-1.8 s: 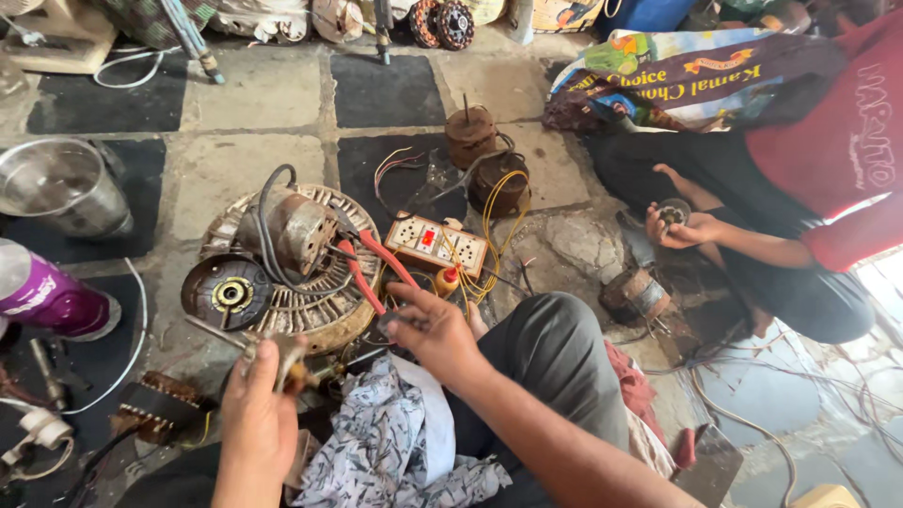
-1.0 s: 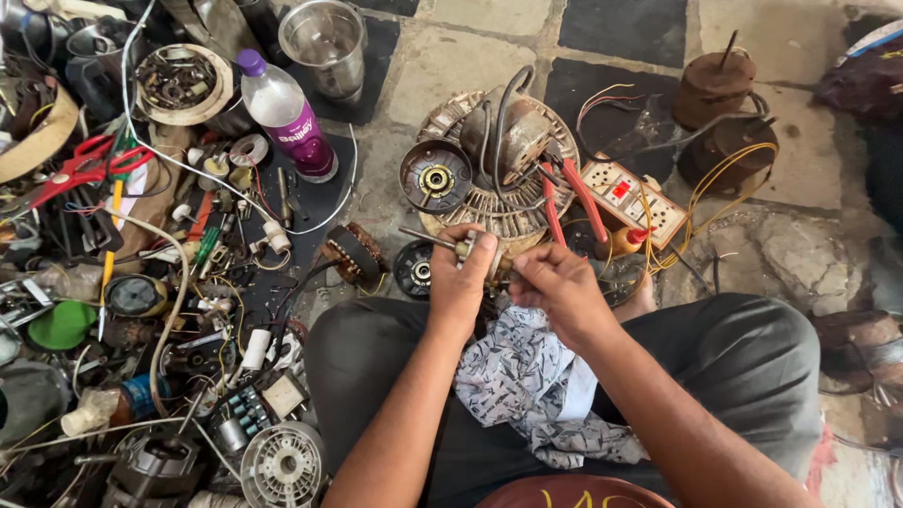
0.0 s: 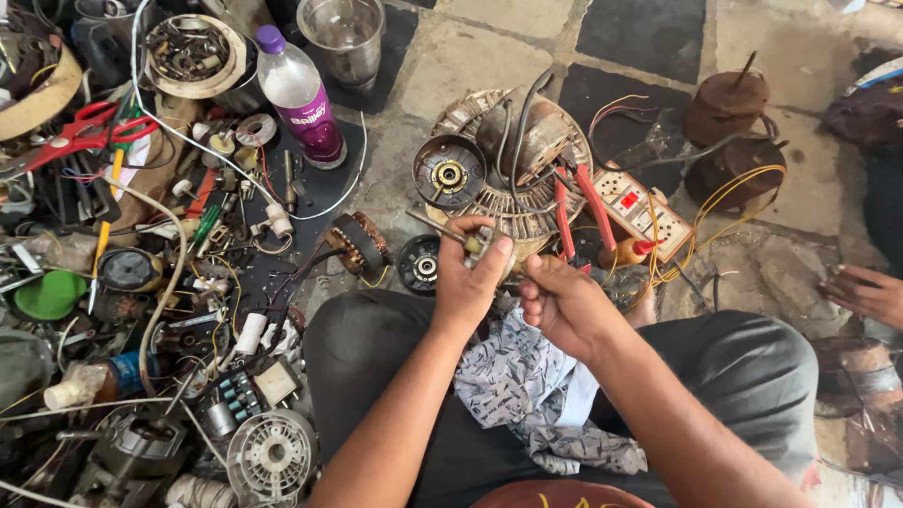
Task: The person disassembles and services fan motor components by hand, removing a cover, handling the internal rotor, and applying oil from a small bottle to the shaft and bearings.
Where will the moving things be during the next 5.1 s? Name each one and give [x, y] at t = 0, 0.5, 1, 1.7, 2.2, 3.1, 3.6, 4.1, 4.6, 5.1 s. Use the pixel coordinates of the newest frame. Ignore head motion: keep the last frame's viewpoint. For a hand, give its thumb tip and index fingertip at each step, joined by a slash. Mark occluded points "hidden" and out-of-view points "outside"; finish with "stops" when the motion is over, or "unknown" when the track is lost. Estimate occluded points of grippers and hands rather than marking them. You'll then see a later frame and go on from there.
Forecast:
metal rotor with shaft: [495, 254] [495, 255] [495, 251] [484, 267] [480, 264] [455, 263] [466, 266] [463, 264] [469, 266] [462, 270]
left hand: [499, 242]/[486, 228] [500, 241]/[488, 228] [504, 243]/[489, 222] [481, 236]/[470, 235] [481, 239]/[468, 234] [447, 235]/[438, 231] [453, 237]/[440, 234] [447, 237]/[439, 229] [441, 227]/[454, 233] [440, 237]/[438, 240]
right hand: [534, 255]/[533, 271] [522, 272]/[526, 273] [529, 257]/[522, 288] [507, 269]/[515, 305] [506, 272]/[495, 298] [494, 278]/[494, 290] [517, 269]/[506, 310] [499, 267]/[497, 299] [499, 270]/[507, 283] [492, 263]/[501, 293]

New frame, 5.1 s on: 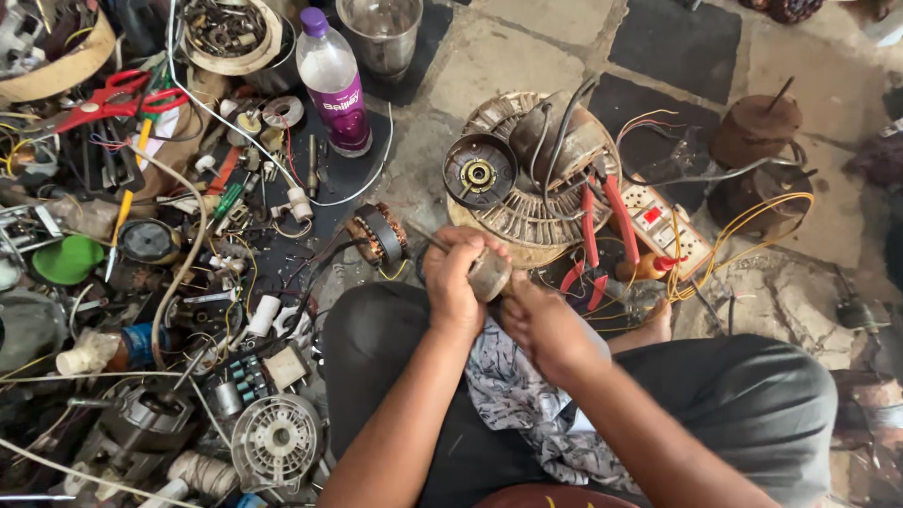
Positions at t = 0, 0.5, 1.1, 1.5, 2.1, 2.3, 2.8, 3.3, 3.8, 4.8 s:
metal rotor with shaft: [488, 274] [493, 275] [495, 264] [504, 270] [505, 269] [510, 266] [504, 268] [535, 277] [522, 275] [512, 293]
left hand: [470, 240]/[467, 243] [482, 243]/[476, 251] [476, 223]/[488, 232] [494, 237]/[485, 233] [497, 241]/[483, 237] [498, 240]/[483, 238] [498, 235]/[485, 232] [572, 292]/[530, 252] [516, 295]/[533, 236] [501, 288]/[542, 262]
right hand: [519, 270]/[523, 300] [528, 281]/[520, 313] [525, 281]/[526, 284] [531, 274]/[526, 299] [540, 291]/[534, 301] [542, 277]/[533, 313] [533, 275]/[523, 301] [573, 285]/[559, 313] [625, 243]/[624, 235] [533, 300]/[535, 304]

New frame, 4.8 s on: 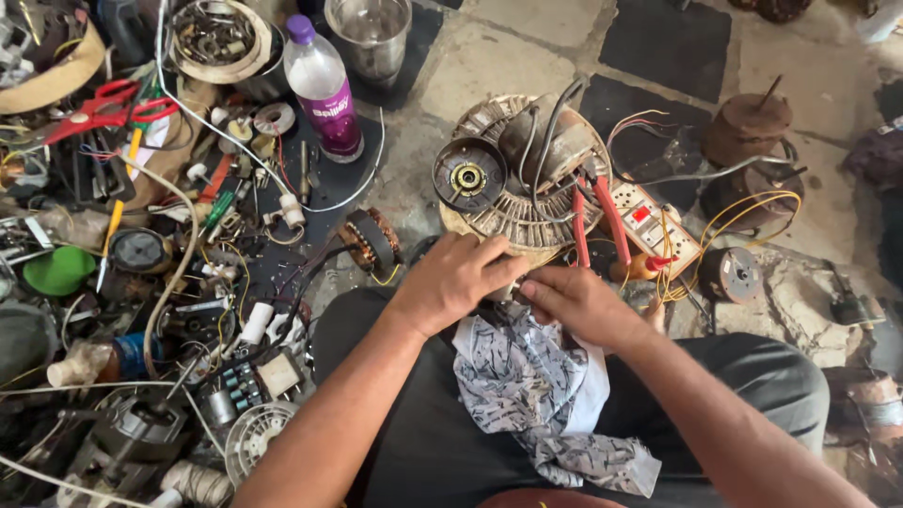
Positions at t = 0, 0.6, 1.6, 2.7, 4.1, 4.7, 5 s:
metal rotor with shaft: [504, 285] [504, 259] [513, 252] [516, 262] [513, 269] [517, 258] [514, 258]
left hand: [493, 280]/[533, 253] [497, 271]/[524, 221] [509, 234]/[524, 228] [512, 241]/[534, 231] [504, 247]/[520, 237] [505, 240]/[521, 227] [507, 240]/[529, 227]
right hand: [525, 292]/[528, 295] [527, 275]/[533, 265] [553, 273]/[547, 298] [527, 262]/[528, 281] [527, 271]/[529, 281] [532, 273]/[538, 274] [530, 265]/[533, 274]

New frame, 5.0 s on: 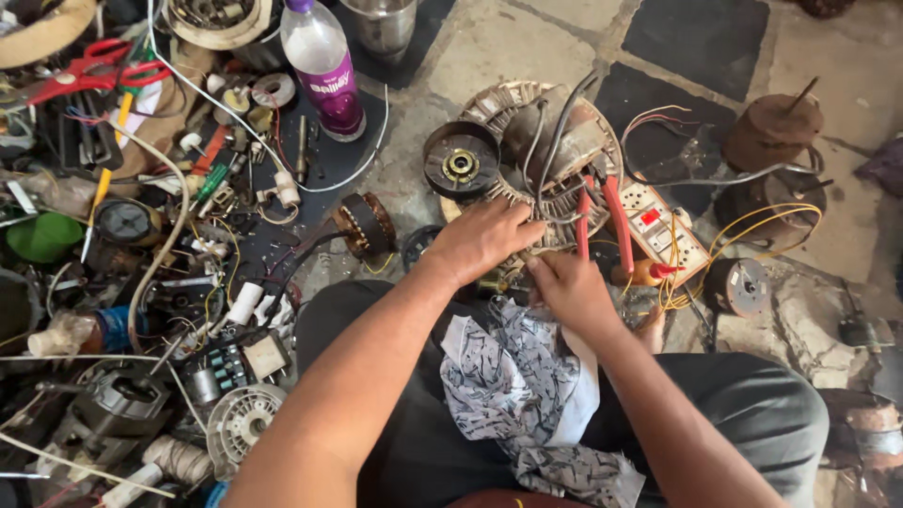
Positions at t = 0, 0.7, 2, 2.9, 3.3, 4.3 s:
metal rotor with shaft: [519, 257] [520, 258] [531, 245] [509, 244] stops
left hand: [512, 239]/[536, 226] [514, 242]/[531, 232] [509, 229]/[548, 211] [486, 227]/[526, 207] [485, 248]/[520, 211] [487, 251]/[531, 214]
right hand: [535, 265]/[537, 275] [534, 271]/[538, 286] [549, 290]/[556, 288] [531, 260]/[520, 279] [534, 264]/[527, 292] [524, 262]/[520, 278]

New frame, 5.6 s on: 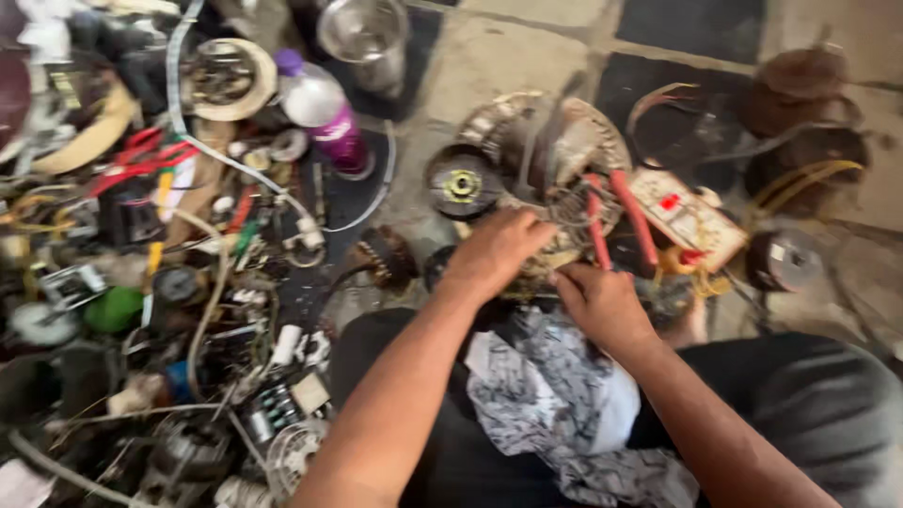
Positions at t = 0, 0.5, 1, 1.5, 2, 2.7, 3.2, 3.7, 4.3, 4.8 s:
metal rotor with shaft: [539, 265] [532, 264] [527, 264] [520, 258] [524, 263] [516, 265] [522, 346] [485, 313] [531, 426] [534, 407]
grey patterned cloth: [553, 402] [553, 402] [553, 402] [553, 402] [553, 402] [554, 397] [577, 462] [607, 455] [575, 421] [575, 421]
left hand: [525, 243]/[543, 229] [523, 246]/[542, 230] [522, 248]/[538, 233] [516, 250]/[532, 237] [518, 254]/[536, 242] [503, 259]/[521, 236] [521, 329]/[530, 310] [491, 289]/[496, 271] [550, 460]/[524, 416] [572, 446]/[527, 391]
right hand: [549, 279]/[559, 294] [551, 264]/[551, 288] [551, 266]/[536, 287] [547, 282]/[544, 306] [550, 284]/[542, 308] [574, 405]/[581, 371] [533, 353]/[548, 341] [624, 455]/[621, 392] [592, 421]/[590, 401] [597, 375]/[589, 362]

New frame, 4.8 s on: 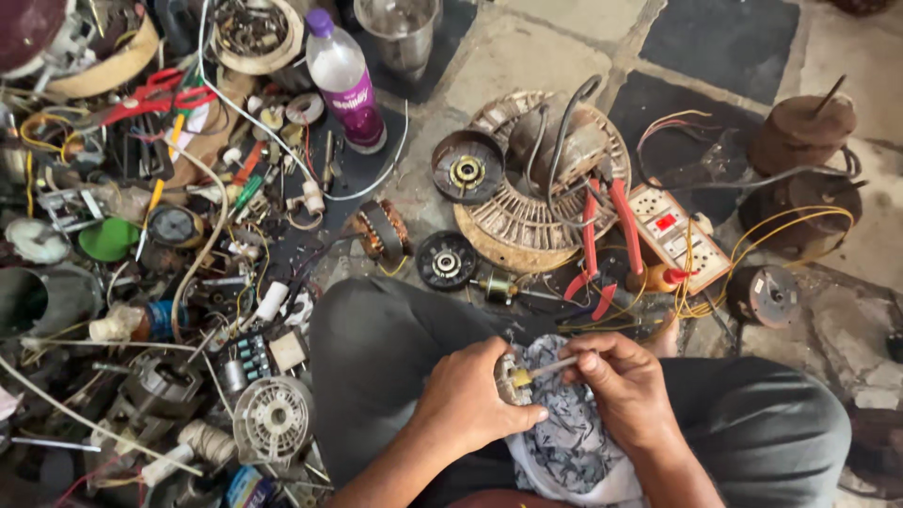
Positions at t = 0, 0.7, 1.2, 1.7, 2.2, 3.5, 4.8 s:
metal rotor with shaft: [514, 378] [566, 340] [584, 267] [548, 199] [538, 194] [521, 180] [564, 182]
black motor end cover with brass bearing: [467, 167] [467, 167] [439, 162] [482, 153] [487, 154] [508, 169] [565, 184]
left hand: [545, 414]/[510, 361] [513, 299]/[497, 271] [432, 173]/[427, 166] [484, 185]/[477, 151] [489, 186]/[482, 149] [480, 204]/[470, 139] [462, 209]/[456, 166]
right hand: [579, 358]/[573, 346] [592, 330]/[560, 307] [555, 294]/[594, 236] [521, 229]/[559, 159] [514, 226]/[547, 158] [547, 198]/[539, 165] [595, 218]/[578, 187]

